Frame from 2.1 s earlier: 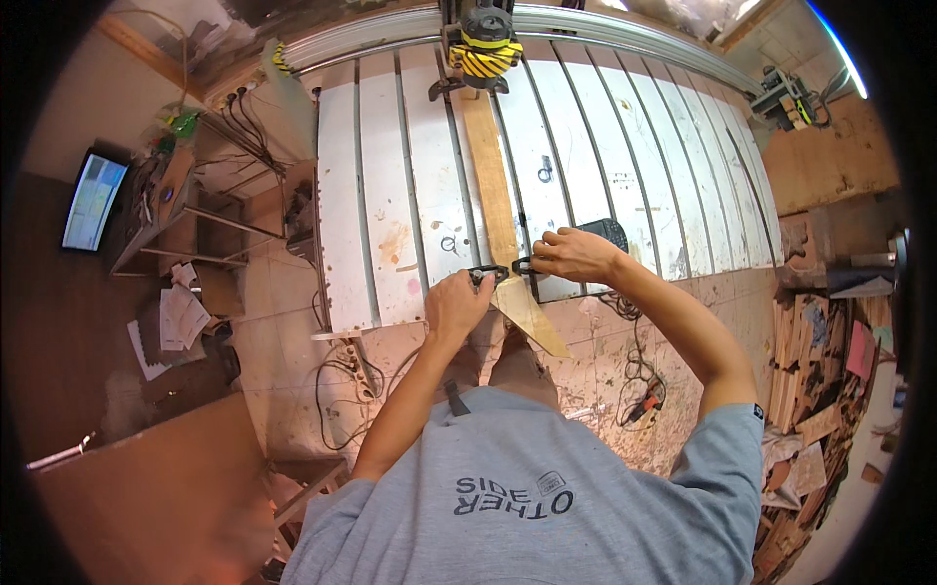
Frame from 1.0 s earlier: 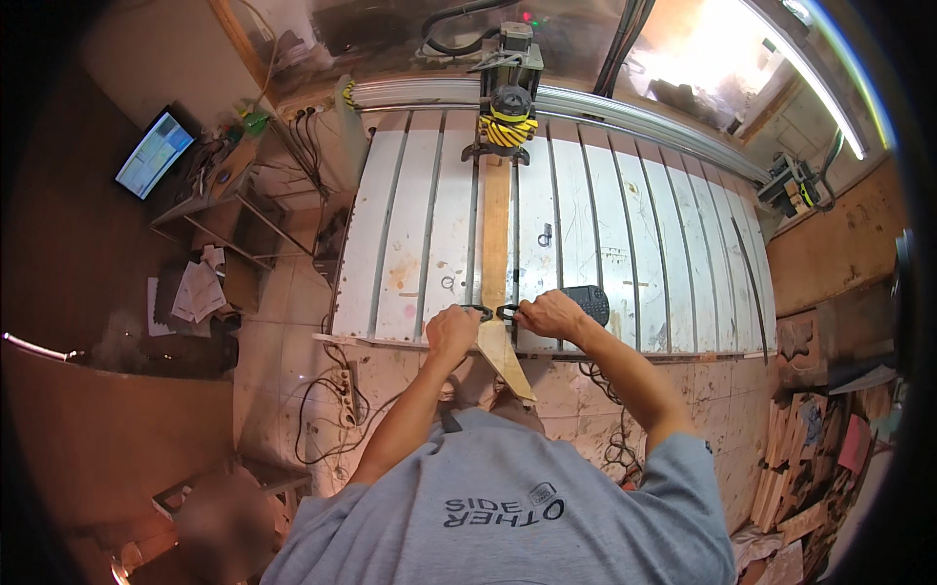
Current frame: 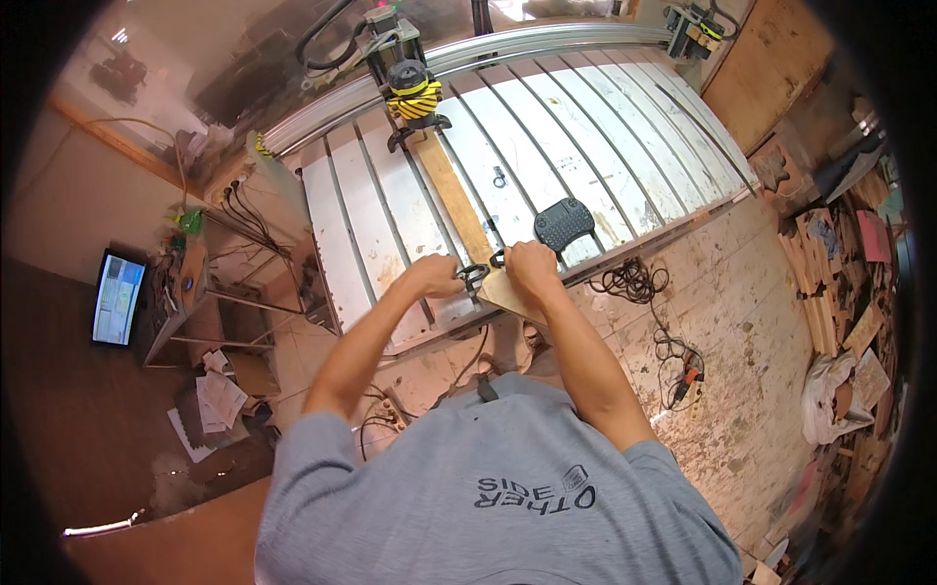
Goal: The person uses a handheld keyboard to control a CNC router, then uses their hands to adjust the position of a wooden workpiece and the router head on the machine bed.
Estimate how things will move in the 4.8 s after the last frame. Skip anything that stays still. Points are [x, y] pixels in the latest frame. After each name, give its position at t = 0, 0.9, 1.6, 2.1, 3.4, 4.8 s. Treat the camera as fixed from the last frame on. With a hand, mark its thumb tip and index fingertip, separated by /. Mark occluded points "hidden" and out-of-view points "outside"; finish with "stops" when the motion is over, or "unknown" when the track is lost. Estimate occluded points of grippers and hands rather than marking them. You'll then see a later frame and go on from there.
black handheld mini keyboard: [564, 224] [564, 224] [564, 224] [551, 232] [512, 381] [478, 432]
left hand: [461, 280]/[448, 284] [459, 277]/[454, 298] [450, 302]/[440, 321] [471, 313]/[463, 316] [466, 393]/[471, 367] [445, 465]/[438, 405]
right hand: [507, 252]/[520, 260] [517, 260]/[502, 251] [525, 251]/[508, 221] [578, 246]/[553, 207] [546, 362]/[524, 343] [519, 422]/[509, 402]

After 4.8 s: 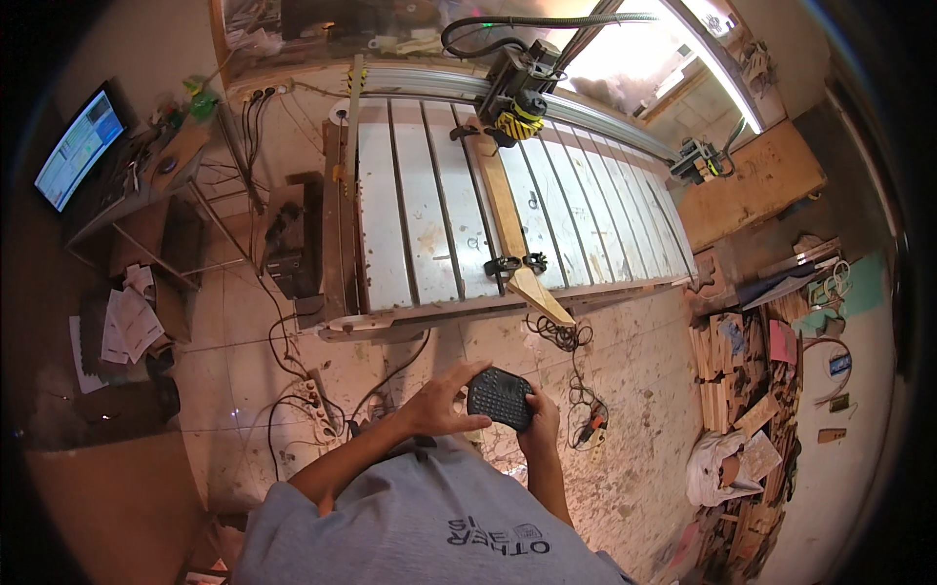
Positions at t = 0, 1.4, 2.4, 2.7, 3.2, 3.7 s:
left hand: [487, 420]/[487, 359] [475, 431]/[475, 360] [476, 443]/[478, 371] stops

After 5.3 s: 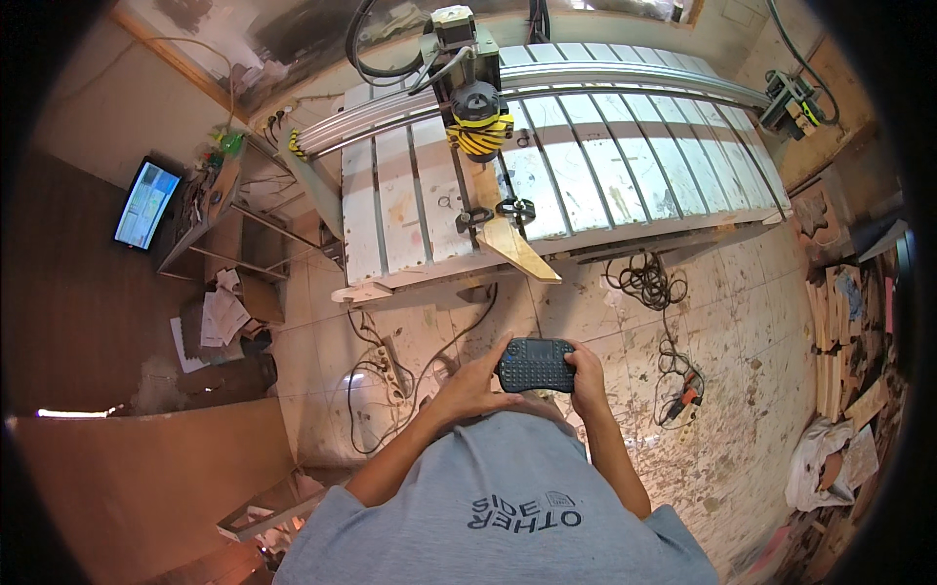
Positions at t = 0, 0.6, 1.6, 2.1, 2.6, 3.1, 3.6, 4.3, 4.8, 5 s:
black handheld mini keyboard: [536, 366] [537, 363] [539, 366] [538, 368] [536, 366] [539, 364] [544, 363] [552, 370] [561, 374] [566, 378]
left hand: [521, 403]/[507, 334] [522, 400]/[509, 331] [521, 405]/[508, 335] [523, 407]/[510, 336] [520, 404]/[506, 332] [522, 401]/[510, 329] [525, 399]/[513, 328] [534, 408]/[526, 338] [524, 410]/[519, 345] [450, 421]/[448, 381]
right hand: [569, 358]/[554, 343] [570, 356]/[554, 339] [573, 358]/[557, 341] [572, 360]/[557, 343] [570, 357]/[554, 341] [570, 357]/[556, 339] [575, 355]/[560, 338] [585, 355]/[571, 345] [596, 354]/[581, 349] [600, 359]/[585, 354]

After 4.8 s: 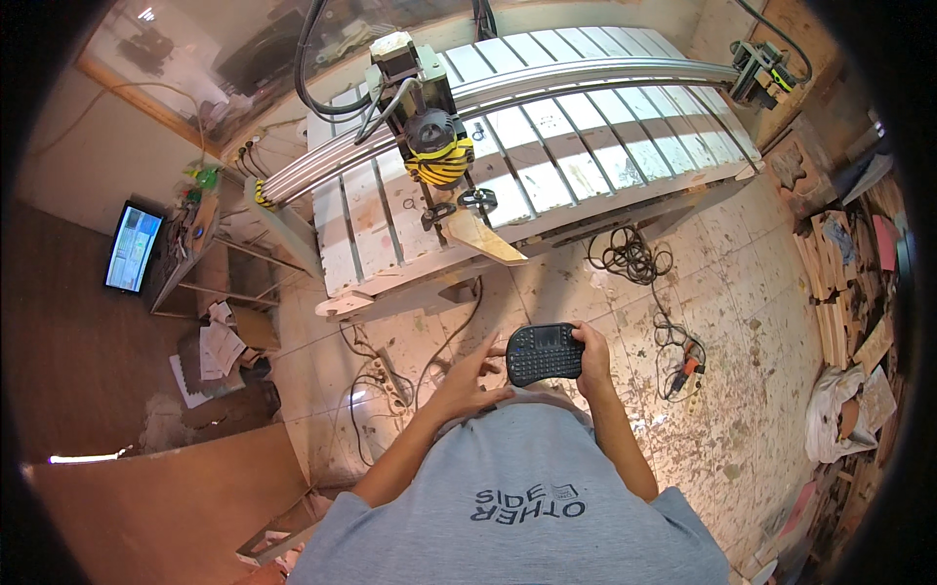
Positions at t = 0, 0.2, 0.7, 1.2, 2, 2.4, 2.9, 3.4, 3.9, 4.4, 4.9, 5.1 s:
left hand: [511, 394]/[498, 331] [444, 417]/[437, 378] [448, 472]/[440, 421] [472, 476]/[483, 423] [462, 458]/[477, 423] [462, 461]/[475, 424] [466, 464]/[477, 423] [466, 463]/[477, 425] [468, 451]/[479, 420] [465, 440]/[473, 416] [465, 455]/[477, 420] [463, 455]/[476, 420]

